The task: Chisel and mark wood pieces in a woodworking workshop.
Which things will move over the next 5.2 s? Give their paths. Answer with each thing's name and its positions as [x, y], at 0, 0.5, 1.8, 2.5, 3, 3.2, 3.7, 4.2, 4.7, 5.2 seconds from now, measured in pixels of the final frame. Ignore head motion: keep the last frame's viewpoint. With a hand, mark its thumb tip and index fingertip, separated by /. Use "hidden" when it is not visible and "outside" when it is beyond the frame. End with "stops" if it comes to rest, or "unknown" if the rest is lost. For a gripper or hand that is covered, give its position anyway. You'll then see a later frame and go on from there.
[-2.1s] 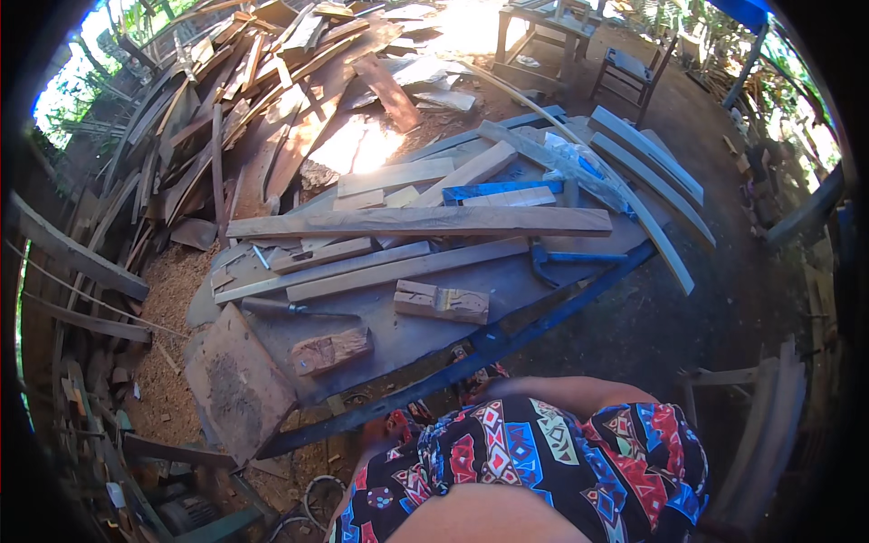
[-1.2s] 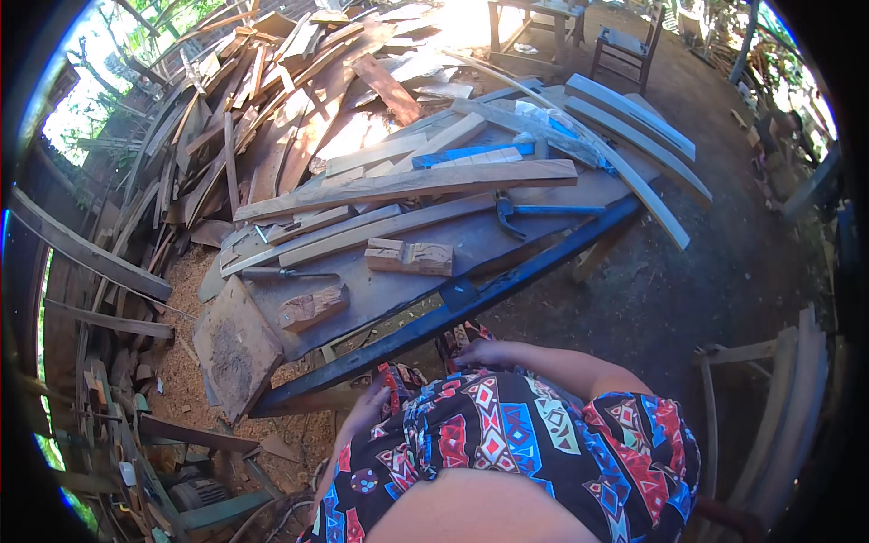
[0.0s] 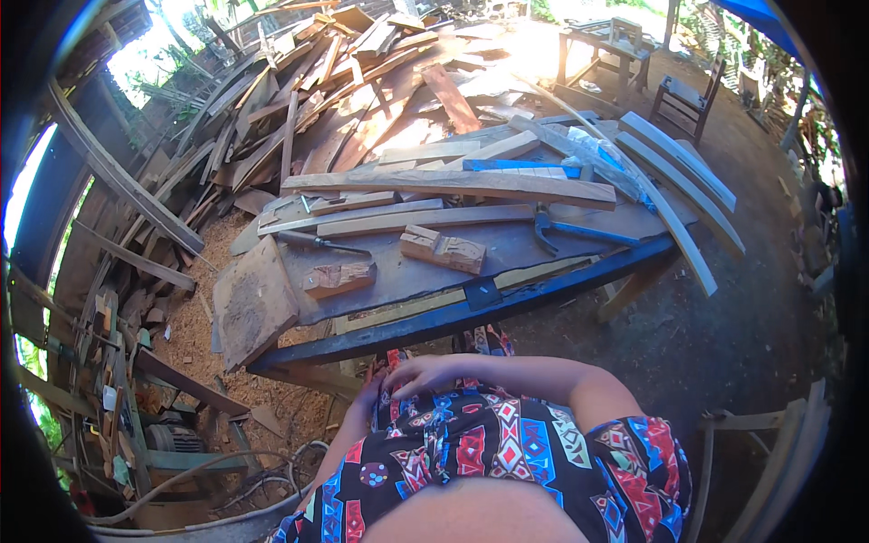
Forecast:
left hand: [373, 422]/[370, 408] [391, 381]/[389, 375] [475, 487]/[448, 466] outside outside outside outside [417, 386]/[410, 383] [408, 364]/[394, 347] [408, 363]/[397, 342]
right hand: [400, 396]/[395, 388] [456, 366]/[449, 351] [461, 346]/[467, 330] [463, 345]/[470, 329] [459, 348]/[463, 330] [461, 347]/[466, 331] [461, 348]/[467, 332] [451, 375]/[453, 362] [309, 459]/[304, 452] [274, 496]/[289, 495]

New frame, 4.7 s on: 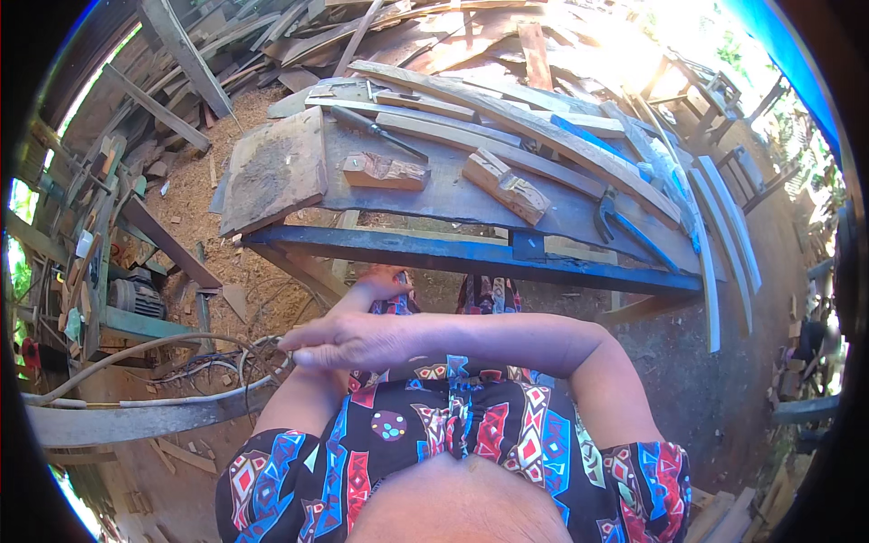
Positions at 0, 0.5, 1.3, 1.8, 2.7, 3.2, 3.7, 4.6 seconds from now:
left hand: [410, 290]/[401, 268] [411, 289]/[406, 264] [410, 291]/[405, 263] [411, 289]/[402, 265] [421, 343]/[437, 335] [340, 276]/[331, 283] [427, 374]/[449, 346] [406, 323]/[411, 293]
right hand: [298, 365]/[287, 353] [242, 404]/[255, 402] [266, 357]/[292, 360] [288, 355]/[298, 352] [540, 212]/[566, 186] [534, 213]/[556, 191] stops

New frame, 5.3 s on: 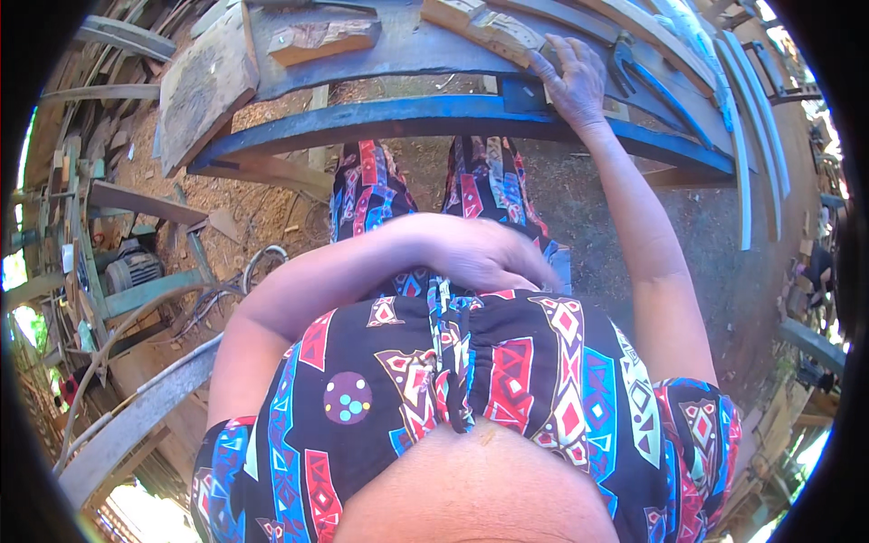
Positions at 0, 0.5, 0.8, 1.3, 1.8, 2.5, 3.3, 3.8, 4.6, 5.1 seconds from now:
left hand: [525, 290]/[545, 271] [502, 249]/[516, 226] [474, 221]/[466, 189] [571, 270]/[583, 265] [566, 256]/[572, 256] [381, 140]/[386, 83] [351, 153]/[339, 94] [304, 102]/[297, 106] [306, 101]/[298, 106] [300, 99]/[292, 108]

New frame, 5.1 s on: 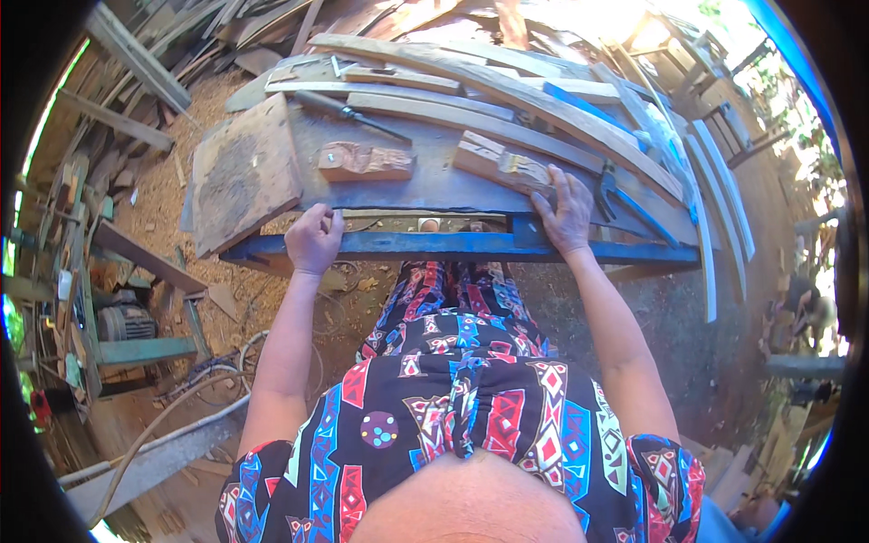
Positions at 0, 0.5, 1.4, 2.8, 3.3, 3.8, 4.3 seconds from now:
pale notched wood block: [505, 164] [505, 164] [505, 164] [505, 164] [505, 164] [519, 163] [518, 178]
left hand: [338, 213]/[331, 219] [336, 212]/[328, 219] [378, 169]/[334, 135] [366, 169]/[334, 157] [356, 161]/[337, 137] stops
right hand: [534, 197]/[554, 168] [541, 194]/[563, 168] [545, 198]/[565, 171] [544, 195]/[566, 169] [528, 186]/[553, 152] [482, 161]/[490, 123] [481, 181]/[477, 142]

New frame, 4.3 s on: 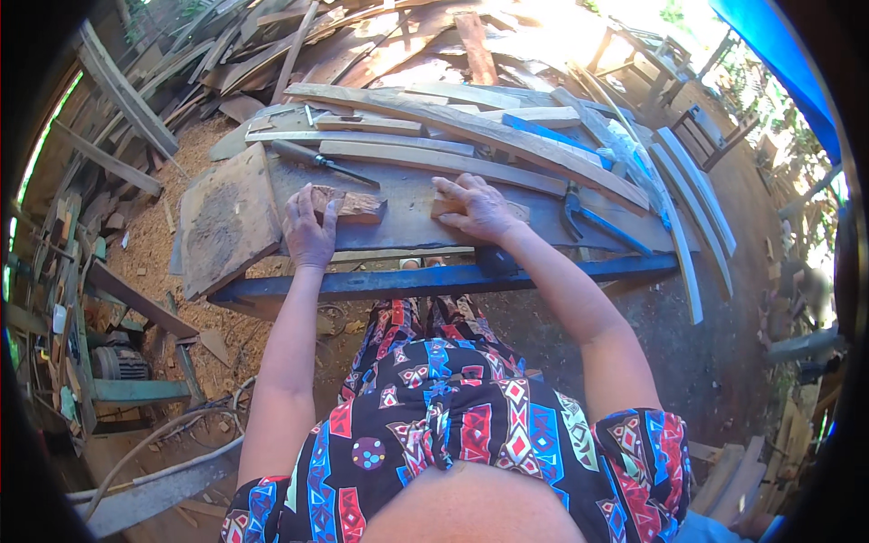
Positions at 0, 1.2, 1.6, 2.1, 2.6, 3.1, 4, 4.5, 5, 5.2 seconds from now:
dark-handled chisel: [322, 162] [322, 162] [323, 161] [349, 132] [411, 119] [370, 156] [301, 185] [315, 184] [331, 164] [339, 162]
reddish notched wood block: [344, 205] [344, 205] [344, 205] [344, 205] [381, 205] [393, 206] stops
right hand: [447, 218]/[440, 181] [430, 191]/[428, 167] [367, 183]/[372, 177] [393, 137]/[395, 143] [489, 139]/[477, 151] [456, 169]/[446, 180] [583, 207]/[588, 200] [562, 222]/[569, 205] [509, 235]/[516, 191] [505, 232]/[514, 205]

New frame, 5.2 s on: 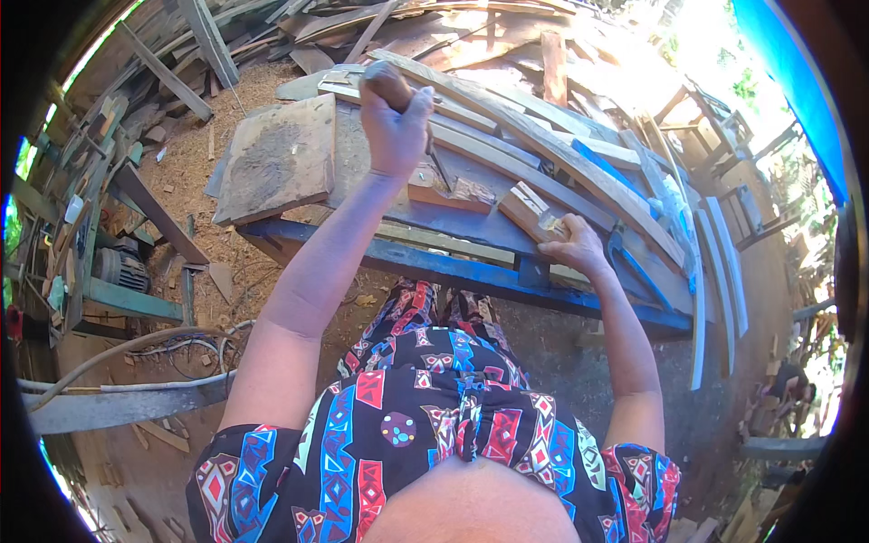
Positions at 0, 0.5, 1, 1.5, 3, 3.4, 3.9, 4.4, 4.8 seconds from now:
dark-handled chisel: [420, 132] [438, 121] [439, 120] [427, 123] [423, 118] [460, 122] [488, 128] [505, 146] [496, 137]
pale notched wood block: [538, 219] outside [415, 19] outside [494, 182] [496, 182] [578, 148] [707, 134] [723, 146]
left hand: [429, 92]/[399, 83] [450, 89]/[429, 78] [455, 88]/[438, 76] [444, 86]/[425, 74] [429, 59]/[405, 59] [496, 81]/[474, 75] [524, 113]/[515, 90] [548, 141]/[541, 123] [540, 132]/[532, 112]
right hand: [546, 248]/[560, 225] outside [444, 42]/[470, 21] [412, 8]/outside [482, 197]/[504, 204] [481, 198]/[502, 206] [571, 169]/[565, 175] [647, 155]/[649, 162] [652, 162]/[657, 150]

